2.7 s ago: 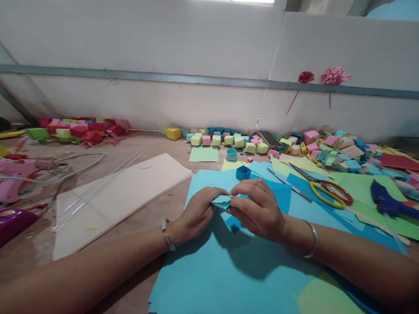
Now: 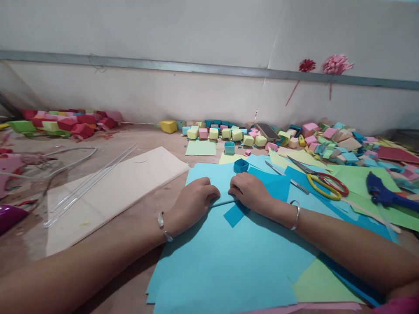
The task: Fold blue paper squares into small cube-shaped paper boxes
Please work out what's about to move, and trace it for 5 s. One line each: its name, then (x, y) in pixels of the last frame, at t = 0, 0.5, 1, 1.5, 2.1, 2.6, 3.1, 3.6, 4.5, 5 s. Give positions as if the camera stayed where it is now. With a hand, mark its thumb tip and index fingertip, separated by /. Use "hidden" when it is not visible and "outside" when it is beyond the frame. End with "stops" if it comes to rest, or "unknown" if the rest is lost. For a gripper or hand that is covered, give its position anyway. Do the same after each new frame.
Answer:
left hand: (212, 194)/(219, 201) (208, 200)/(215, 206) (208, 200)/(214, 206) (212, 201)/(214, 204) (201, 213)/(199, 221) (199, 213)/(197, 223) (200, 213)/(197, 222) (197, 217)/(195, 225) (196, 223)/(194, 231) (228, 223)/(223, 199)
right hand: (231, 190)/(234, 191) (225, 197)/(229, 201) (229, 199)/(228, 201) (240, 199)/(242, 205) (237, 199)/(236, 203) (242, 216)/(246, 220) (247, 214)/(248, 222) (252, 218)/(252, 225) (251, 217)/(251, 224) (249, 215)/(250, 220)

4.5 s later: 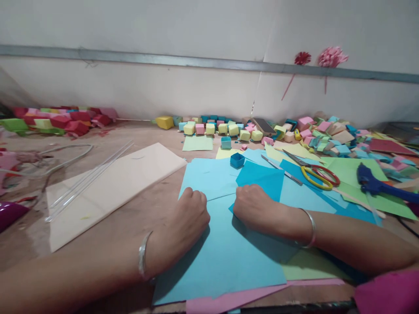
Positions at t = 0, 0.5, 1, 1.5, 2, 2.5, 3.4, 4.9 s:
left hand: (193, 215)/(191, 223) (225, 214)/(219, 192) (222, 209)/(220, 191) (210, 194)/(212, 195) (219, 202)/(219, 198) (209, 208)/(217, 218) (204, 185)/(214, 180) (212, 184)/(214, 188)
right hand: (247, 208)/(247, 215) (244, 206)/(245, 211) (248, 192)/(247, 196) (235, 174)/(231, 176) (238, 188)/(230, 192) (237, 185)/(230, 191) (231, 200)/(225, 191) (228, 200)/(229, 197)

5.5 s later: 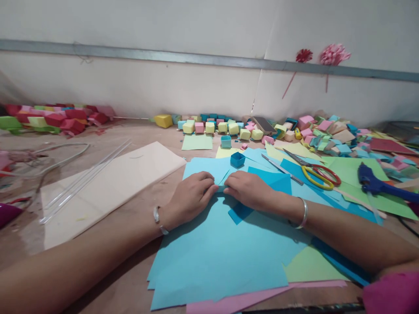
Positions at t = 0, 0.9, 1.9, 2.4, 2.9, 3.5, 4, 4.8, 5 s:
light blue folded paper square: (220, 185) (219, 184) (218, 182) (217, 181) (218, 190) (215, 165) (200, 177) (215, 199) (216, 198)
left hand: (216, 187)/(215, 192) (212, 182)/(207, 189) (209, 185)/(214, 173) (211, 187)/(213, 174) (202, 189)/(212, 194) (217, 183)/(218, 171) (212, 183)/(214, 167) (205, 206)/(226, 189) (202, 206)/(223, 196)
right hand: (226, 189)/(231, 190) (226, 180)/(229, 181) (225, 182)/(228, 180) (227, 181)/(224, 173) (227, 194)/(230, 191) (232, 176)/(227, 172) (220, 197)/(214, 190) (225, 198)/(222, 202) (226, 199)/(223, 205)

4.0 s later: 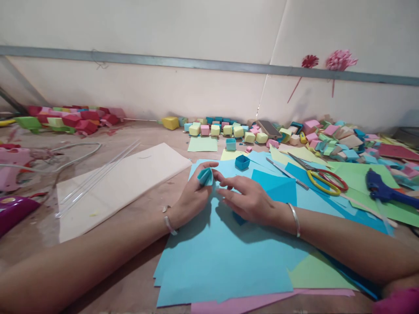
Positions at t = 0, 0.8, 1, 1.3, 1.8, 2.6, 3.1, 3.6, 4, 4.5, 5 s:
light blue folded paper square: (206, 178) (221, 200) (221, 200) (222, 205) (223, 199) (227, 189) (230, 192) (230, 199) (224, 184) (220, 184) (220, 172)
left hand: (217, 184)/(219, 169) (210, 207)/(231, 190) (207, 206)/(228, 197) (208, 211)/(235, 198) (217, 206)/(232, 200) (227, 194)/(227, 206) (227, 198)/(226, 210) (230, 204)/(229, 213) (226, 189)/(224, 187) (222, 175)/(223, 183) (217, 181)/(224, 181)
right hand: (225, 198)/(219, 191) (231, 199)/(228, 203) (232, 200)/(229, 206) (227, 205)/(222, 200) (233, 197)/(235, 206) (236, 193)/(232, 192) (237, 195)/(238, 197) (238, 196)/(228, 200) (239, 176)/(237, 181) (233, 194)/(235, 201) (238, 186)/(234, 178)

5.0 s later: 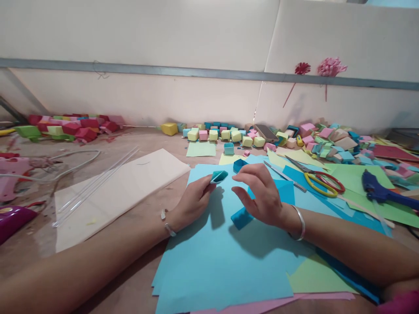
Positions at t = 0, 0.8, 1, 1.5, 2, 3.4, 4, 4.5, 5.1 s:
light blue folded paper square: (218, 177) (224, 186) (225, 187) (224, 185) (223, 184) (226, 182) (226, 180) (226, 182) (230, 190)
left hand: (216, 186)/(223, 186) (215, 193)/(229, 184) (219, 194)/(231, 185) (217, 190)/(225, 187) (214, 189)/(224, 183) (217, 187)/(222, 184) (218, 186)/(219, 186) (218, 188)/(221, 189) (222, 195)/(224, 198)
right hand: (236, 190)/(232, 183) (231, 195)/(232, 196) (232, 194)/(234, 199) (232, 195)/(229, 193) (234, 184)/(232, 188) (236, 182)/(239, 188) (240, 176)/(239, 180) (237, 177)/(236, 171) (235, 180)/(232, 183)

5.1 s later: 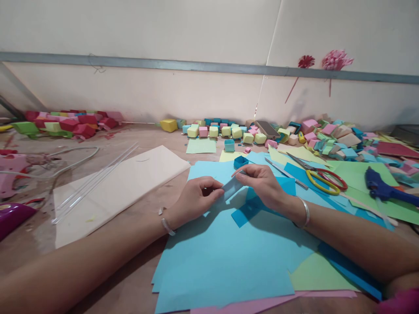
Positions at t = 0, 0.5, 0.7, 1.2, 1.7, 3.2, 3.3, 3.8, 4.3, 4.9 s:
light blue folded paper square: (230, 188) (227, 197) (227, 196) (226, 195) (225, 195) (228, 194) (226, 194) (222, 197) (219, 199) (222, 197)
left hand: (223, 192)/(224, 195) (224, 191)/(224, 196) (222, 191)/(225, 196) (217, 194)/(222, 197) (214, 194)/(220, 201) (216, 194)/(226, 193) (216, 195)/(226, 193) (213, 197)/(229, 195) (209, 200)/(229, 197) (214, 197)/(229, 194)
right hand: (235, 177)/(233, 181) (233, 180)/(232, 185) (235, 182)/(229, 182) (236, 188)/(230, 192) (237, 190)/(240, 196) (251, 202)/(250, 209) (246, 203)/(245, 208) (225, 215)/(225, 220) (226, 216)/(215, 213) (232, 212)/(219, 211)

